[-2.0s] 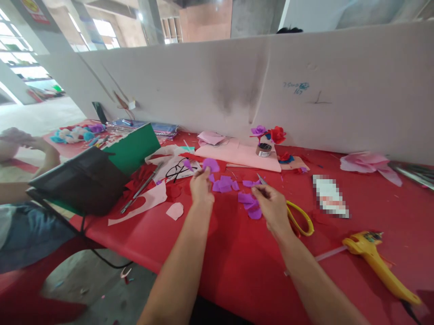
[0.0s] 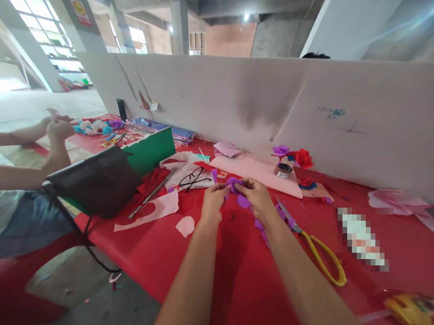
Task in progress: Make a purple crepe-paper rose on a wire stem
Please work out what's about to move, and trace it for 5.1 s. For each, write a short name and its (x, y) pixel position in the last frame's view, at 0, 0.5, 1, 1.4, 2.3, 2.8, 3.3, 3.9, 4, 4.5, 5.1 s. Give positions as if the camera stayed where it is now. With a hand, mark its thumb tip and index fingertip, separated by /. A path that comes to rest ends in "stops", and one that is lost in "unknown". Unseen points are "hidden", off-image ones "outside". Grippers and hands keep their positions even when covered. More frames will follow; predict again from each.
wire stem with purple rosebud: (214, 176) (191, 175) (214, 174) (234, 180) (240, 184) (241, 184) (250, 189) (263, 196) (262, 196) (271, 200) (209, 176)
purple crepe-paper petal: hidden (243, 201) (256, 191) (254, 204) (253, 210) (254, 210) (263, 234) stops
purple crepe-paper petal: (231, 184) (222, 195) hidden hidden hidden hidden hidden hidden hidden hidden hidden
purple crepe-paper petal: (235, 184) (225, 197) (225, 197) (225, 197) (225, 197) (225, 197) (225, 197) (225, 197) (225, 197) (225, 197) hidden
purple crepe-paper petal: hidden hidden hidden hidden (275, 240) (272, 217) (291, 216) (293, 227) (299, 230) (305, 233) (233, 200)
left hand: (234, 185)/(229, 187) (217, 179)/(211, 179) (238, 187)/(234, 185) (252, 200)/(249, 200) (249, 202)/(249, 203) (249, 203)/(249, 204) unknown
right hand: (233, 182)/(236, 183) (241, 195)/(234, 192) (250, 190)/(249, 190) (277, 220)/(277, 212) (321, 258)/(322, 245) (274, 223)/(268, 218) (296, 219)/(291, 206) (288, 228)/(288, 216) (290, 228)/(290, 215) (288, 232)/(287, 216) (280, 230)/(275, 223)

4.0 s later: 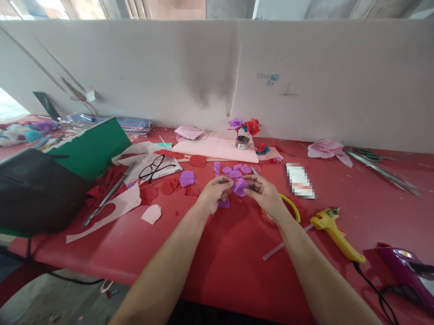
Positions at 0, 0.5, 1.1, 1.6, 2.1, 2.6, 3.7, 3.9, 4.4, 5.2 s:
wire stem with purple rosebud: (217, 169) (224, 170) (169, 163) (184, 165) (207, 165) (212, 167) (216, 169) (212, 168) (224, 172) (205, 165)
purple crepe-paper petal: (241, 187) (242, 188) (187, 178) stops
purple crepe-paper petal: hidden hidden hidden (243, 190) (243, 190) (240, 188) (235, 189) (248, 184) (239, 190) (234, 174)
left hand: (238, 182)/(232, 184) (243, 192)/(237, 188) (183, 175)/(182, 175) (187, 180)/(186, 176) (210, 178)/(212, 177) (219, 180)/(221, 179) (236, 185)/(226, 188) (232, 183)/(224, 186) (240, 190)/(238, 193) (218, 179)/(219, 178)
right hand: (243, 189)/(243, 179) (241, 192)/(240, 180) (238, 194)/(235, 190) (263, 184)/(258, 182) (255, 186)/(253, 187) (244, 196)/(239, 191) (239, 188)/(240, 187) (250, 181)/(251, 183) (241, 187)/(243, 186) (238, 173)/(235, 168)

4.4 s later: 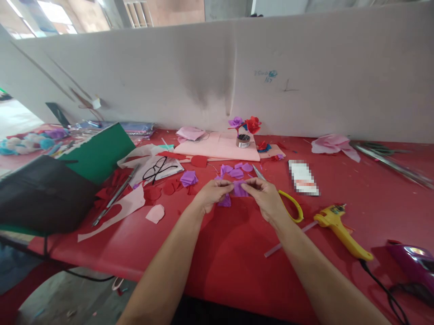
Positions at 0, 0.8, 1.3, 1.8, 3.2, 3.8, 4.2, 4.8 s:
wire stem with purple rosebud: (224, 171) (205, 165) (210, 165) (179, 162) (224, 174) (231, 177) (231, 177) (228, 171)
purple crepe-paper petal: (225, 201) (225, 201) (225, 201) (225, 201) (225, 201) (225, 201) (233, 199) (240, 197)
purple crepe-paper petal: (239, 189) (235, 173) (232, 176) (188, 174) (189, 178) stops
left hand: (240, 188)/(238, 191) (218, 178)/(219, 177) (227, 174)/(226, 175) (190, 173)/(190, 173) (220, 194)/(221, 191) (229, 192)/(230, 192) (230, 192)/(230, 192) (243, 191)/(239, 190)
right hand: (241, 185)/(243, 185) (239, 172)/(236, 167) (236, 174)/(235, 172) (246, 179)/(245, 177) (238, 201)/(235, 200) (254, 188)/(249, 185) (237, 199)/(238, 199) (243, 187)/(246, 191)

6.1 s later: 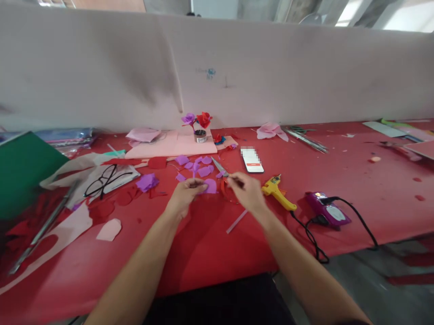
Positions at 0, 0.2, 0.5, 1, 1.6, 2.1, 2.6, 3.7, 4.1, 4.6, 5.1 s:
yellow hot glue gun: (278, 193) (272, 191) (275, 190) (302, 181) (246, 214) (235, 212) (233, 212) (263, 192) (272, 186) (280, 189) (280, 189)
wire stem with purple rosebud: (195, 169) (203, 174) (213, 182) (209, 182) (211, 184) (213, 184) (213, 184) (215, 184) (199, 173) (195, 166) (208, 178)
purple crepe-paper petal: (210, 186) (200, 204) (192, 222) (167, 227) (166, 234) (166, 227) (169, 225) (174, 222) (167, 203) (180, 183) (190, 176)
left hand: (211, 187)/(205, 186) (212, 194)/(209, 193) (210, 206)/(210, 203) (210, 202)/(208, 202) (209, 206)/(208, 208) (207, 206)/(207, 207) (208, 205)/(208, 207) (207, 206)/(208, 209) (205, 193)/(204, 194) (201, 186)/(200, 186) (203, 192)/(207, 192)
right hand: (230, 180)/(227, 181) (266, 192)/(266, 181) (273, 199)/(280, 185) (286, 187)/(289, 187) (241, 224)/(246, 232) (229, 219)/(243, 233) (229, 218)/(246, 234) unknown

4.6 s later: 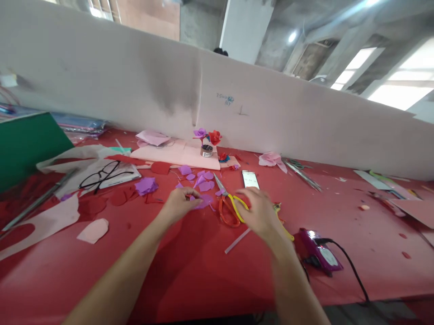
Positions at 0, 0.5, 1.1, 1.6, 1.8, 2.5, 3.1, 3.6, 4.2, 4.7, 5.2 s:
wire stem with purple rosebud: (200, 180) (210, 194) (208, 186) (210, 180) (205, 184) (201, 180) (206, 186) (209, 188) stops
purple crepe-paper petal: (204, 201) (204, 207) (212, 210) (218, 191) (217, 191) (219, 188) (218, 188) (216, 190) (214, 192) hidden hidden
left hand: (202, 201)/(200, 201) (202, 208)/(206, 208) (207, 206)/(205, 204) (205, 191)/(205, 196) (206, 192)/(203, 195) (204, 190)/(200, 191) (206, 195)/(202, 195) (210, 198)/(205, 199) (210, 198)/(206, 198) stops
right hand: (241, 203)/(239, 196) (209, 204)/(205, 203) (213, 202)/(209, 203) (222, 186)/(221, 185) (223, 186)/(223, 185) (225, 184)/(225, 183) (224, 184)/(222, 183) (222, 186)/(219, 186) (219, 188)/(216, 187) (223, 185)/(217, 184) (210, 197)/(206, 191)

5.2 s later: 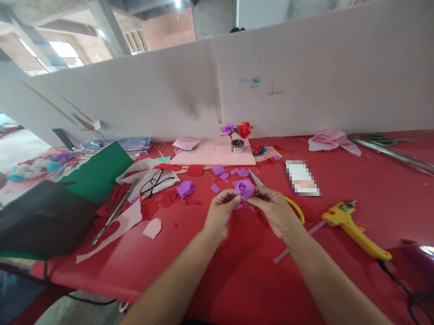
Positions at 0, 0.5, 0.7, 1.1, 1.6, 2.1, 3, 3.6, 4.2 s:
right hand: (245, 198)/(240, 192) (244, 199)/(240, 190) (244, 199)/(240, 189) (244, 200)/(240, 191) (257, 193)/(253, 183) (244, 201)/(241, 191) (243, 196)/(242, 193) (246, 194)/(247, 194) (243, 196)/(246, 193)

